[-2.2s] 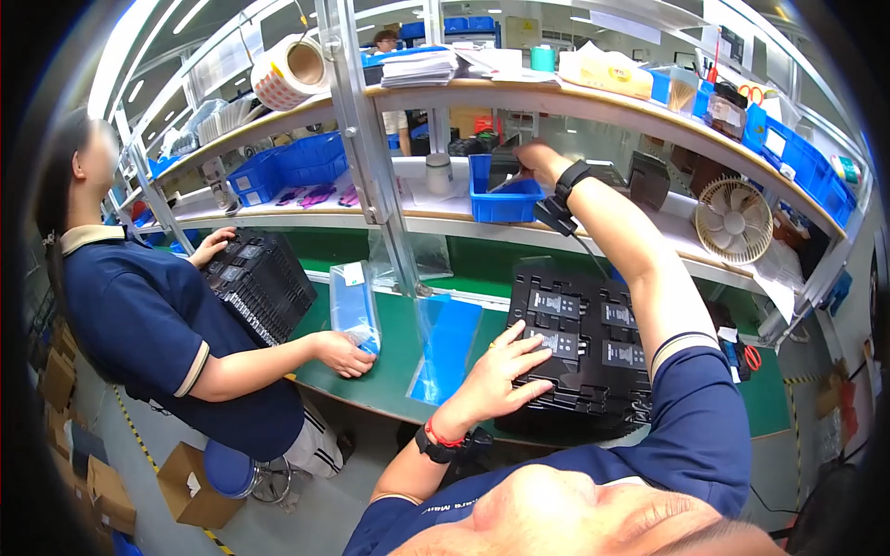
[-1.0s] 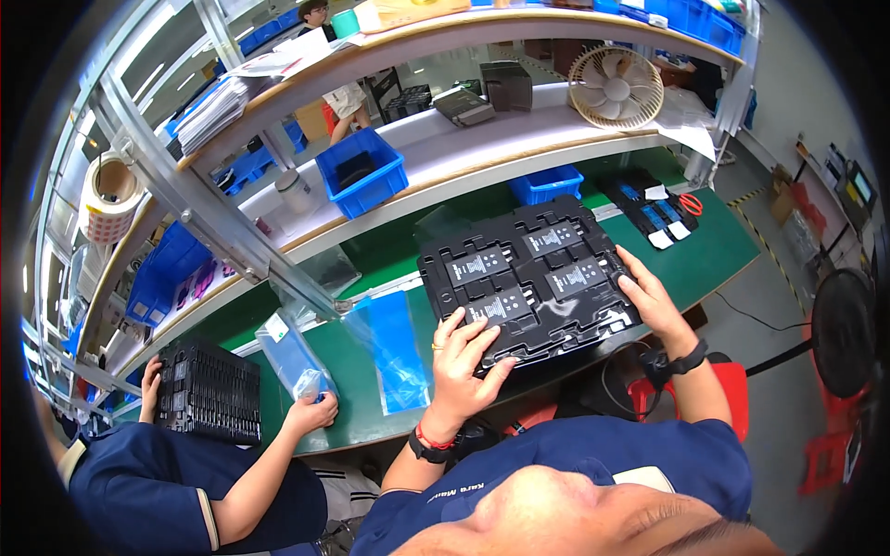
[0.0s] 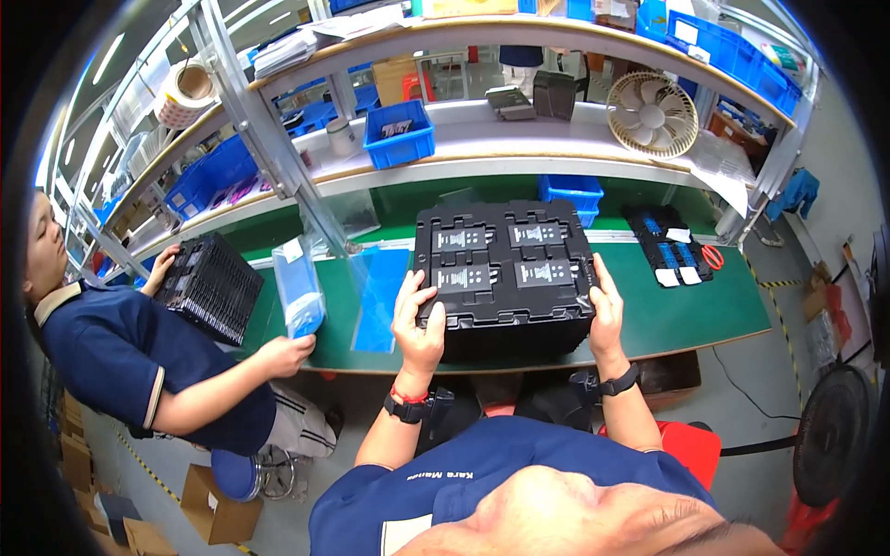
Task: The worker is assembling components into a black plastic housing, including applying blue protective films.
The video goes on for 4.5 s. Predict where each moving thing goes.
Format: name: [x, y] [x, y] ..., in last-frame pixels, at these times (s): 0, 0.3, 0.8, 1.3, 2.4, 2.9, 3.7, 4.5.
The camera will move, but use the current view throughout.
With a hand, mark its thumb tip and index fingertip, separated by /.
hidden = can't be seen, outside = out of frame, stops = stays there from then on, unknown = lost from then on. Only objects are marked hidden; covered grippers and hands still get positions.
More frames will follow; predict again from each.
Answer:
left hand: [439, 307]/[434, 293] [441, 296]/[436, 283] [444, 283]/[438, 267] [435, 287]/[433, 269] [423, 282]/[428, 265] [393, 317]/[392, 314] [394, 323]/[376, 310] [412, 327]/[387, 306]
right hand: [596, 291]/[597, 257] [599, 281]/[593, 249] [597, 272]/[587, 244] [590, 272]/[583, 245] [602, 271]/[594, 245] [632, 289]/[625, 270] [633, 348]/[641, 329] [828, 304]/[828, 294]

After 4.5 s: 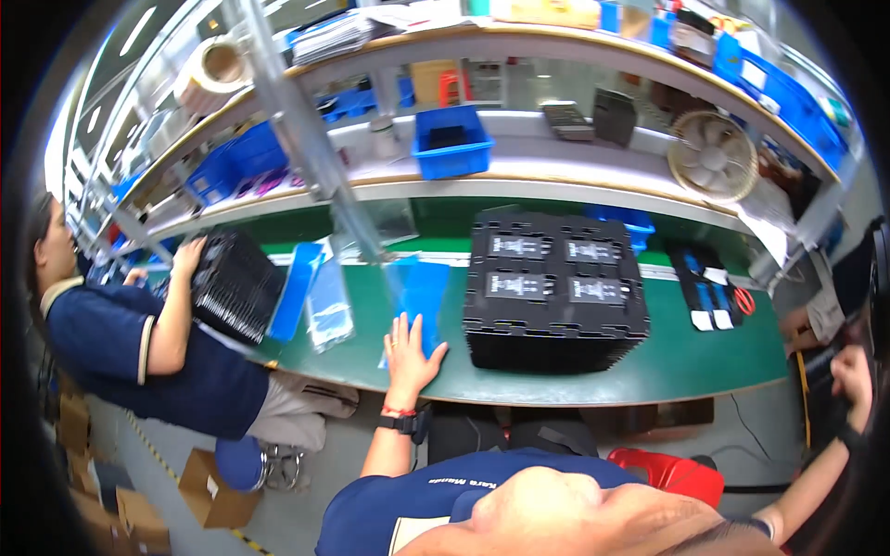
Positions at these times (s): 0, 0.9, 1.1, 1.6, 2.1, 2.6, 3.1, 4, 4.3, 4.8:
long sheet of blue films: [419, 299] [456, 257] [467, 234] [499, 175] [490, 217] [495, 187] [462, 233] [449, 238] [430, 248] [427, 246]
left hand: [448, 342]/[424, 316] [444, 252]/[438, 241] [480, 271]/[475, 261] [439, 222]/[417, 189] [461, 215]/[452, 203] [445, 205]/[438, 202] [431, 213]/[446, 197] [428, 252]/[431, 244] [425, 259]/[414, 246] [499, 229]/[503, 228]
right hand: [849, 383]/[851, 371] [503, 276]/[491, 237] [487, 272]/[490, 250] [543, 176]/[536, 165] [519, 201]/[517, 189] [535, 176]/[536, 171] [500, 277]/[492, 257] [513, 244]/[510, 232] [544, 203]/[548, 197] [563, 196]/[565, 193]

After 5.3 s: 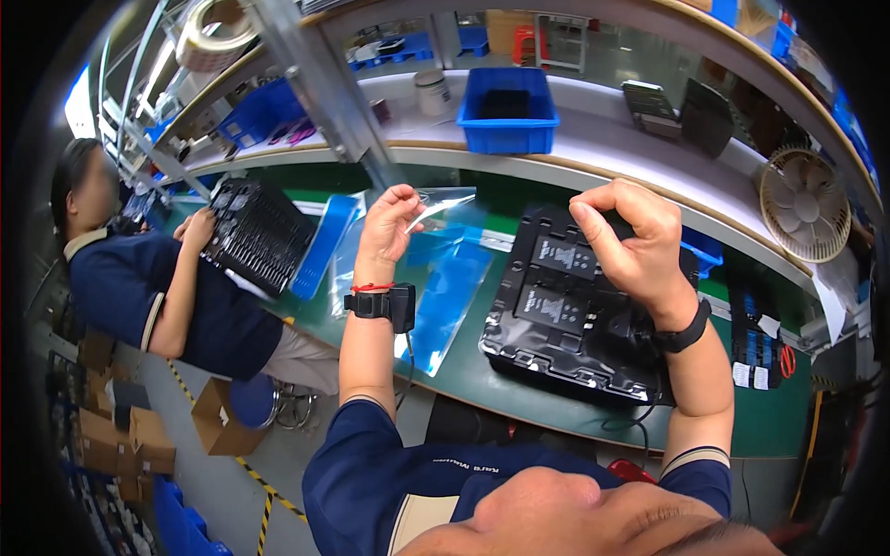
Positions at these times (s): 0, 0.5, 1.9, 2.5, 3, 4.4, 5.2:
clear plastic backing sheet: [438, 222] [503, 218] [521, 216] [510, 221] [471, 178] [477, 210] [478, 209]
small blue protective film: hidden [511, 223] [540, 218] [537, 250] [648, 135] [646, 285] [642, 287]
small blue protective film: hidden [518, 269] hidden hidden hidden [479, 240] [481, 238]
left hand: [413, 200]/[411, 190] [452, 168]/[452, 157] [528, 225]/[523, 214] [504, 202]/[525, 208] [449, 183]/[439, 164] stops
right hand: [579, 212]/[584, 209] [545, 226]/[547, 157] [574, 221]/[586, 218] [572, 221]/[576, 213] [688, 165]/[687, 162] [664, 278]/[671, 285] [660, 282]/[665, 287]

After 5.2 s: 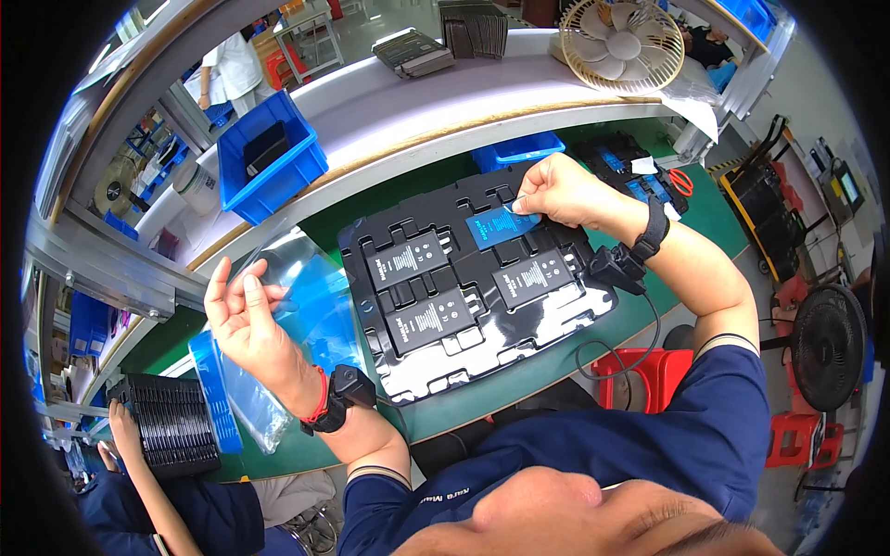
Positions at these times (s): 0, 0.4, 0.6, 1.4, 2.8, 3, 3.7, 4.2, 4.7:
right hand: [516, 209]/[525, 209] [516, 210]/[529, 201] [519, 218]/[526, 210] [517, 199]/[528, 203] [519, 215]/[526, 207] [517, 228]/[523, 222] [517, 202]/[527, 203] [513, 207]/[523, 208] [635, 171]/[649, 148]

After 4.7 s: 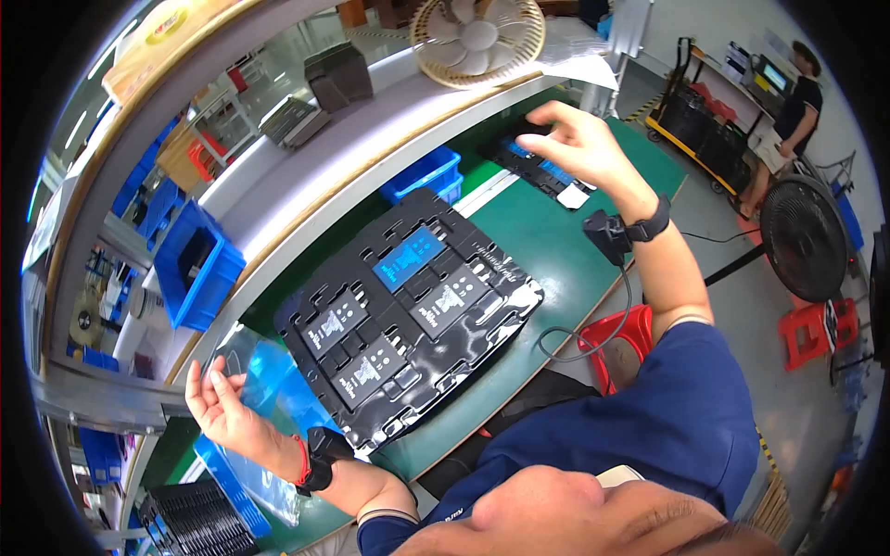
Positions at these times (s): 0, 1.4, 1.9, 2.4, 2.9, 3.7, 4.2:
clear plastic backing sheet: [248, 364] [238, 362] [258, 378] [264, 365] [266, 358] [260, 377] [262, 384]
small blue protective film: [271, 373] [260, 364] [292, 368] [279, 357] [277, 344] [270, 363] [282, 374]
left hand: [214, 371]/[198, 358] [206, 368]/[189, 360] [220, 375]/[203, 359] [292, 383]/[221, 339] [261, 373]/[259, 374] [262, 421]/[225, 351] [247, 435]/[236, 346]
right hand: [527, 156]/[538, 126] [553, 55]/[544, 42] [303, 394]/[242, 397] [286, 329]/[264, 338] [294, 334]/[269, 330] [290, 323]/[276, 330] [288, 334]/[279, 340]

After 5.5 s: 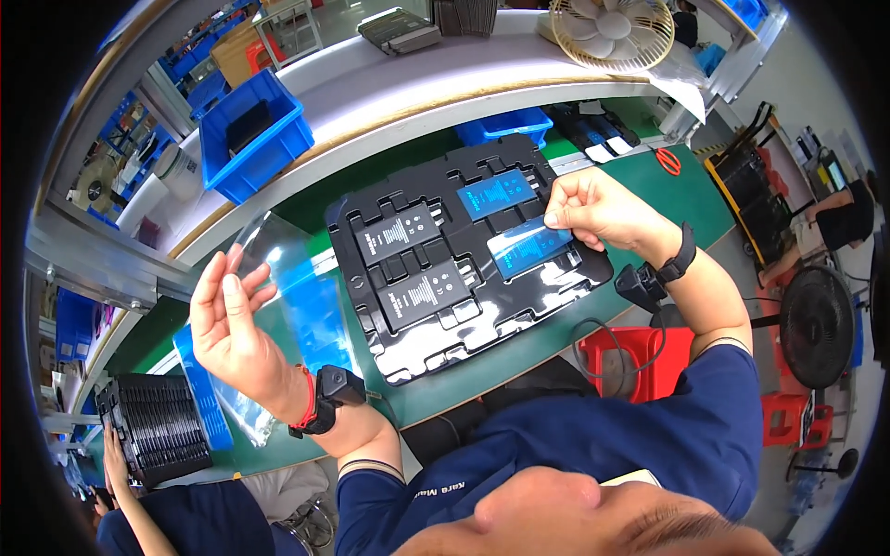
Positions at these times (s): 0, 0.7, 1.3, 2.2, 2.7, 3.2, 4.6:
clear plastic backing sheet: [273, 261] [279, 261] [272, 270] [515, 369] [652, 301] hidden hidden
left hand: [226, 279]/[216, 254] [227, 282]/[216, 257] [223, 287]/[215, 262] [500, 442]/[559, 432] [415, 394]/[414, 382] [366, 409]/[350, 407] [360, 377]/[331, 357]
right hand: [546, 222]/[558, 225] [546, 224]/[558, 226] [543, 228]/[554, 231] [586, 411]/[571, 349] [643, 314]/[639, 315] [590, 275]/[592, 278] [622, 325]/[625, 317]

